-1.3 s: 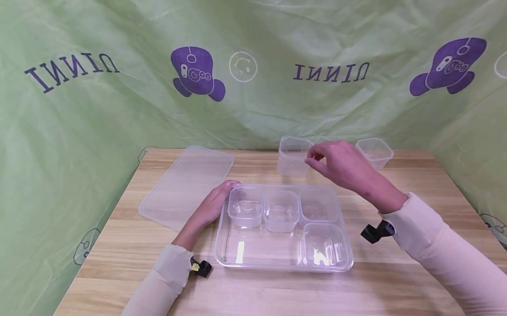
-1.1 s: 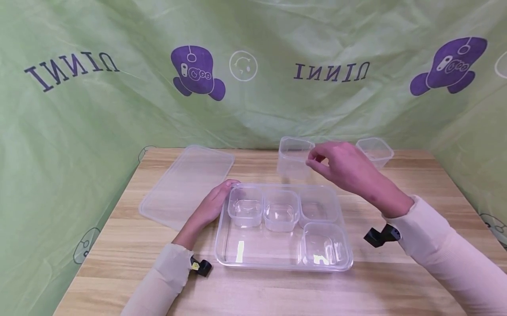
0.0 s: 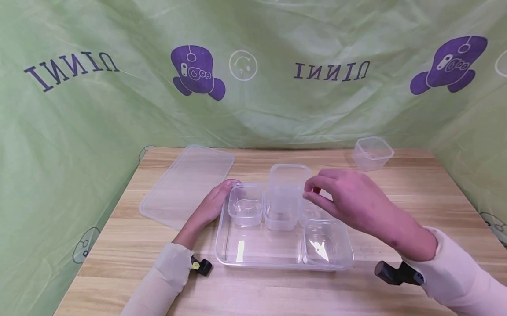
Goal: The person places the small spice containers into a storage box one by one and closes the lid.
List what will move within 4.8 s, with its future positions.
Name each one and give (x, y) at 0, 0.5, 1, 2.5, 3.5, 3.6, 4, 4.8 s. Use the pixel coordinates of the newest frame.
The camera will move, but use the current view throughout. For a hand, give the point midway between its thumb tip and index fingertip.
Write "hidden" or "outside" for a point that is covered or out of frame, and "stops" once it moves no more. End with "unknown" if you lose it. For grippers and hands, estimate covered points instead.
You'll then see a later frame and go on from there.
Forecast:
small clear plastic container: (288, 186) (284, 207) (283, 219) (284, 234) (283, 238) (283, 238) stops
right hand: (307, 197) (305, 218) (304, 235) (302, 247) (302, 258) (301, 259) (302, 263) (301, 266)

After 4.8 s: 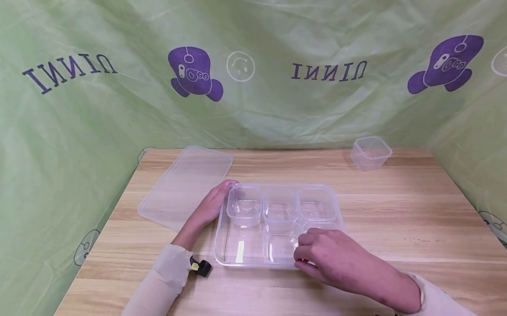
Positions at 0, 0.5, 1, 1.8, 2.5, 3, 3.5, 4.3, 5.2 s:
right hand: (299, 267) (300, 269) (301, 270) (297, 268) (303, 243) (314, 212) (325, 188) (352, 166) (375, 153)

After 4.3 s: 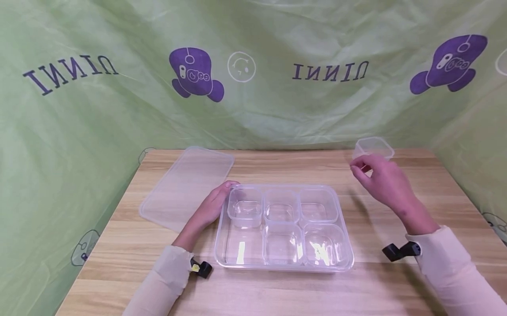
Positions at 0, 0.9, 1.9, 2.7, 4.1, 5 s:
right hand: (354, 167) (377, 154) (384, 153) (389, 157) stops

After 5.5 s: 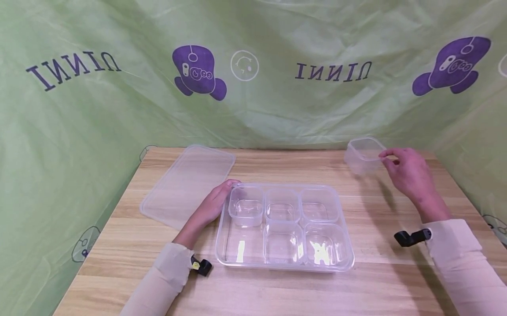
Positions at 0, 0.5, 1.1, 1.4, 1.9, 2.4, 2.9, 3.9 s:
small clear plastic container: (364, 155) (357, 153) (349, 151) (342, 150) (335, 153) (329, 156) (315, 167) (286, 193)
right hand: (383, 158) (377, 156) (370, 154) (364, 154) (358, 157) (353, 162) (341, 173) (312, 196)

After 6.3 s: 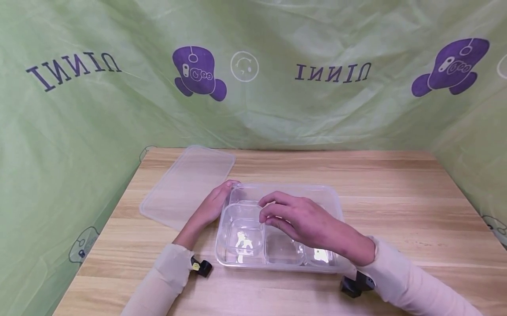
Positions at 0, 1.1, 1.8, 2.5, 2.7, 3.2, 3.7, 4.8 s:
small clear plastic container: (242, 232) (242, 240) stops
right hand: (264, 224) (261, 231) (260, 236) stops

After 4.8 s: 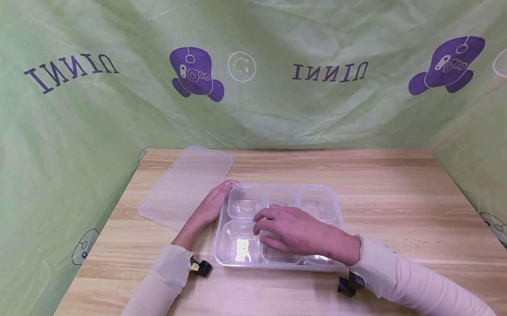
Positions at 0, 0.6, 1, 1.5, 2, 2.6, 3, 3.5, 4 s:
right hand: (259, 239) (258, 238) (260, 237) (277, 228) (302, 206) (322, 185) (326, 180) (325, 183) (325, 186)

